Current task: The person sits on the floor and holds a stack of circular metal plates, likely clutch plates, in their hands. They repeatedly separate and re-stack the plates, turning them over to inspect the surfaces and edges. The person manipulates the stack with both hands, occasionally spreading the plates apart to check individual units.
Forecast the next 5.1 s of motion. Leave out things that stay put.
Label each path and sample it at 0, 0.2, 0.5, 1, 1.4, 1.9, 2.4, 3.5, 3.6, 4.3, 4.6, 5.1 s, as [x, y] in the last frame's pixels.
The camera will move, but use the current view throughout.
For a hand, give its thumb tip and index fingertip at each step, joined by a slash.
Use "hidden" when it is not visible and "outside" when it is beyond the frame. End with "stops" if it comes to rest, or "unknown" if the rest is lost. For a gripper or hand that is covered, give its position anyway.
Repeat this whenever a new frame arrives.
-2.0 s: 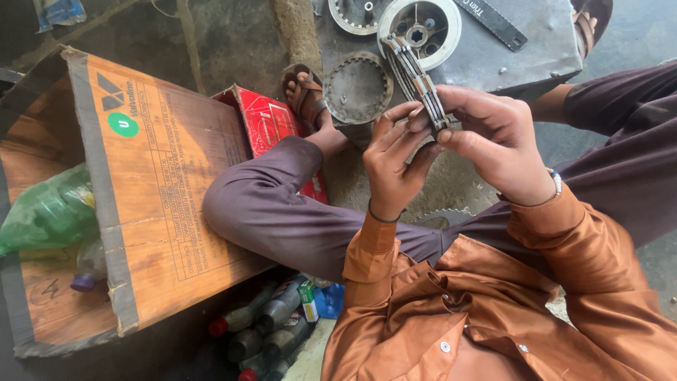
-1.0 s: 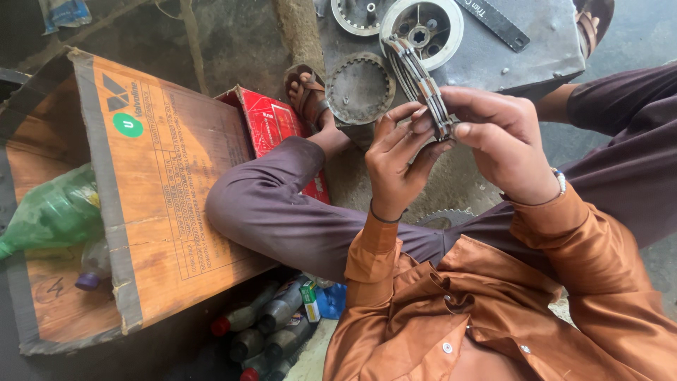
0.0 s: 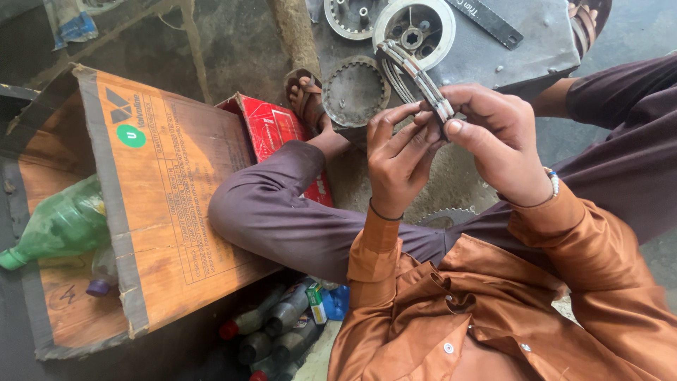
stack of metal clutch plates: [414, 85] [414, 85] [414, 85] [417, 87] [423, 85] [387, 108] [385, 103] [387, 98] [388, 97] [399, 87] [403, 85] [406, 82]
left hand: [440, 138]/[437, 121] [442, 137]/[438, 121] [443, 138]/[439, 122] [441, 138]/[439, 122] [434, 141]/[437, 124] [377, 138]/[379, 108] [389, 140]/[385, 114] [393, 137]/[384, 111] [391, 136]/[385, 112] [426, 134]/[411, 113] [432, 133]/[423, 110] [434, 135]/[423, 110]
right hand: [455, 124]/[434, 102] [456, 122]/[434, 101] [457, 120]/[434, 100] [464, 119]/[435, 104] [451, 135]/[432, 118] [413, 164]/[399, 142] [410, 160]/[402, 134] [406, 162]/[401, 138] [406, 162]/[400, 137] [435, 122]/[426, 82] [422, 133]/[425, 86] [426, 130]/[426, 93]

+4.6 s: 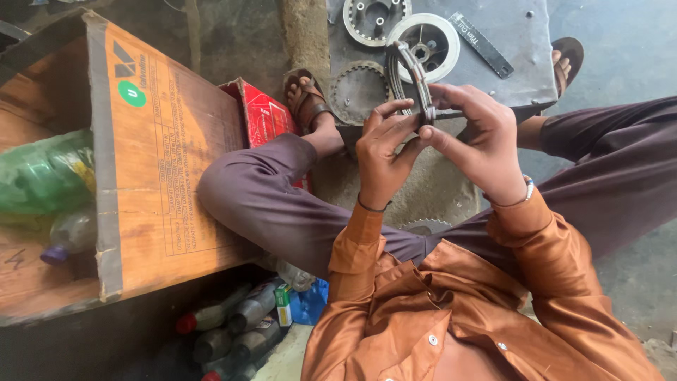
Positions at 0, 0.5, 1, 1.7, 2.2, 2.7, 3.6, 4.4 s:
stack of metal clutch plates: [410, 86] [413, 84] [417, 85] [419, 86] [428, 79] [404, 97] [402, 95] [398, 96]
left hand: [428, 136]/[424, 112] [429, 139]/[424, 112] [434, 141]/[427, 117] [437, 143]/[430, 118] [428, 141]/[420, 106] [402, 126]/[405, 106] [402, 136]/[398, 114] [400, 135]/[396, 108]
right hand: [423, 131]/[432, 87] [427, 128]/[432, 93] [433, 126]/[434, 91] [439, 123]/[436, 91] [429, 141]/[421, 110] [412, 156]/[405, 126] [406, 157]/[404, 127] [403, 160]/[400, 131]

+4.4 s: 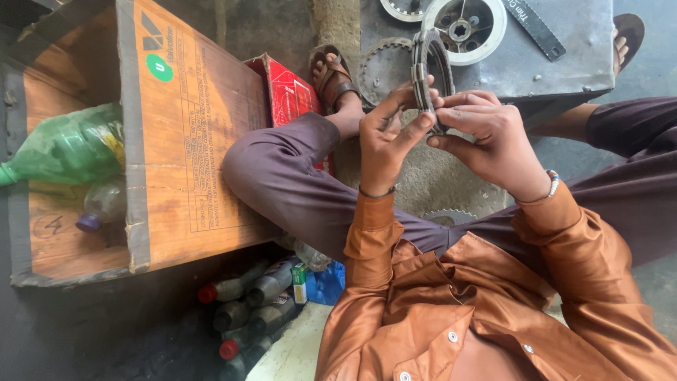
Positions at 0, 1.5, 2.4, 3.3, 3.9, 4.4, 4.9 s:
stack of metal clutch plates: [432, 79] [452, 74] [453, 73] [427, 88] stops
left hand: [430, 121]/[428, 92] [461, 134]/[456, 113] [464, 133]/[460, 112] [424, 128]/[432, 106] [422, 132]/[428, 111] stops
right hand: [432, 148]/[431, 117] [467, 122]/[475, 63] [469, 120]/[478, 63] [434, 151]/[435, 119] [430, 149]/[433, 116] stops

